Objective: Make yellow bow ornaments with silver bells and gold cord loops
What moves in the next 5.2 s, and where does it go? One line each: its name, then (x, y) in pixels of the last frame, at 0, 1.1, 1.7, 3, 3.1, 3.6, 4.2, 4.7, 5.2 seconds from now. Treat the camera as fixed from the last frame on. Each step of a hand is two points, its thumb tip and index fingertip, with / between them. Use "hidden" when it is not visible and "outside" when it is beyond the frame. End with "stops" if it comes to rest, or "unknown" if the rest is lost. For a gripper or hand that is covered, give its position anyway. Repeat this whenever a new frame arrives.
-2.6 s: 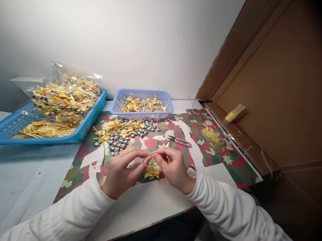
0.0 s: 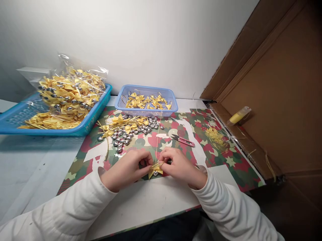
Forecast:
yellow bow with silver bell: (155, 170) (156, 157) (157, 155) (148, 147) (149, 147) (147, 146) (116, 134) (121, 176) (141, 144)
gold cord loop: (155, 166) (158, 161) (155, 158) (144, 147) (144, 146) (143, 146) (128, 155) (98, 173) (133, 143)
needle with yellow thread: (156, 155) (159, 144) (157, 145) (188, 143) (233, 136) hidden (236, 152) (169, 137) (164, 137)
left hand: (154, 165)/(150, 170) (157, 155)/(157, 157) (159, 155)/(157, 160) (150, 146)/(146, 153) (150, 145)/(145, 152) (151, 146)/(146, 150) (119, 126)/(118, 130) (114, 173)/(117, 167) (145, 143)/(141, 146)
right hand: (162, 165)/(164, 169) (161, 156)/(161, 163) (160, 154)/(163, 161) (202, 142)/(198, 152) (237, 127)/(227, 139) unknown

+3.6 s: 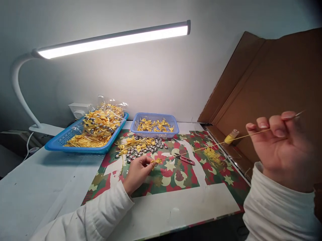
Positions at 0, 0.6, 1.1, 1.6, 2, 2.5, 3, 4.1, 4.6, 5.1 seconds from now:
yellow bow with silver bell: (156, 162) (137, 150) (146, 175) (153, 158) (157, 163) (158, 163) (158, 164) (158, 166) stops
gold cord loop: (152, 162) (144, 166) (133, 172) (148, 157) (152, 163) (152, 161) (152, 166) (156, 172) (153, 171) (154, 162)
needle with yellow thread: (298, 114) (224, 166) (172, 155) (169, 155) (162, 166) (163, 167) (163, 168) (164, 170) stops
left hand: (159, 162)/(154, 166) (140, 145)/(136, 148) (145, 170)/(140, 172) (157, 157)/(152, 160) (157, 162)/(152, 167) (159, 161)/(155, 166) (159, 163)/(153, 169) (156, 167)/(154, 170) (157, 167)/(153, 171) (160, 166)/(153, 172)
right hand: (285, 116)/(284, 120) (228, 173)/(231, 182) (178, 159)/(176, 162) (171, 152)/(170, 156) (164, 169)/(164, 170) (167, 170)/(166, 174) (168, 171)/(168, 177) (169, 173)/(170, 179) stops

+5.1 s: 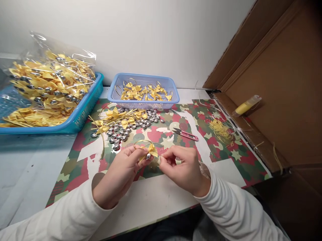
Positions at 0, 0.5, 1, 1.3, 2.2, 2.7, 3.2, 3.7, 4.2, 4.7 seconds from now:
left hand: (153, 149)/(143, 157) (153, 149)/(143, 157) (151, 148)/(143, 155) (150, 148)/(142, 155) (151, 148)/(143, 155) (151, 151)/(144, 158) (154, 151)/(146, 156) (152, 153)/(146, 158) (154, 154)/(148, 158) (154, 156)/(144, 165)

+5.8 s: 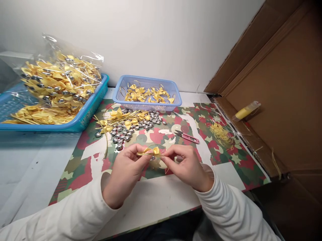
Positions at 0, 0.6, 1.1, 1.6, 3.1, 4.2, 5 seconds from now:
gold cord loop: (145, 154) (153, 172) (153, 168) (149, 161) (149, 163) (144, 146) (153, 150)
needle with yellow thread: (160, 155) (163, 155) (163, 156) (162, 154) (162, 152) (161, 159) (165, 148)
left hand: (157, 151)/(146, 158) (153, 161)/(151, 164) (155, 158)/(152, 164) (154, 154)/(151, 160) (154, 154)/(152, 160) (158, 150)/(148, 158) (154, 150)/(153, 153)
right hand: (162, 157)/(162, 162) (166, 155)/(162, 160) (162, 155)/(161, 160) (167, 152)/(162, 158) (169, 153)/(162, 156) (158, 164)/(161, 166) (162, 148)/(156, 151)

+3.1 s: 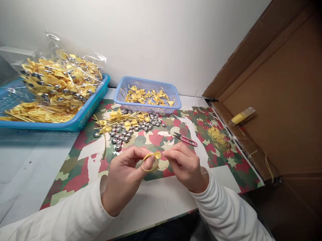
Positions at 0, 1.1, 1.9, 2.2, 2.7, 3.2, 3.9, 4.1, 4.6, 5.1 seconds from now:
yellow bow with silver bell: (156, 156) (155, 156) (158, 151) (157, 147) (145, 137) (147, 138) (157, 149) (157, 150) (158, 151) (158, 152)
gold cord loop: (149, 164) (145, 147) (153, 152) (152, 145) (140, 136) (143, 137) (145, 147) (145, 149) (147, 150) (147, 153)
needle with yellow thread: (162, 154) (160, 161) (165, 149) (162, 147) hidden hidden (160, 153) (159, 154) (161, 155) (162, 156)
left hand: (154, 156)/(152, 162) (159, 152)/(147, 160) (154, 151)/(152, 155) (158, 146)/(151, 151) (150, 138)/(143, 143) (150, 138)/(141, 143) (160, 151)/(154, 149) (158, 153)/(154, 149) (158, 153)/(154, 152) (157, 154)/(152, 154)
right hand: (169, 155)/(162, 158) (158, 165)/(161, 168) (162, 150)/(156, 153) (160, 149)/(155, 151) unknown

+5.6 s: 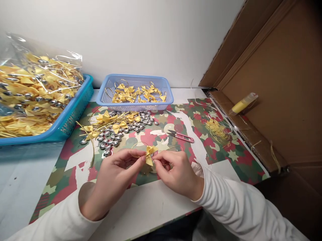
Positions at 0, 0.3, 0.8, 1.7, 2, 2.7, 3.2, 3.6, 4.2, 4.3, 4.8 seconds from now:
yellow bow with silver bell: (150, 155) (149, 154) (149, 154) (150, 155) (149, 155) (149, 155) (149, 157) (148, 159) (147, 160) stops
gold cord loop: (138, 157) (137, 156) (136, 154) (136, 157) (136, 157) (135, 154) (138, 163) (135, 157) (133, 161) stops
needle with yellow thread: (153, 159) (152, 160) (152, 159) (153, 160) (153, 160) (153, 160) (153, 161) (152, 163) (151, 164) (152, 165) (148, 165)
left hand: (148, 157)/(145, 156) (146, 156)/(143, 156) (146, 157)/(143, 156) (148, 158)/(144, 161) (149, 156)/(144, 162) (145, 157)/(143, 164) (145, 161)/(145, 162) (144, 160)/(144, 164) (145, 156)/(143, 166) stops
right hand: (158, 161)/(152, 166) (158, 162)/(152, 167) (158, 163)/(152, 167) (157, 164)/(152, 168) (157, 164)/(152, 167) (156, 165)/(154, 170) (156, 165)/(153, 170) (155, 166)/(152, 173) (156, 168)/(153, 174) (154, 170)/(153, 174) (145, 172)/(151, 171)

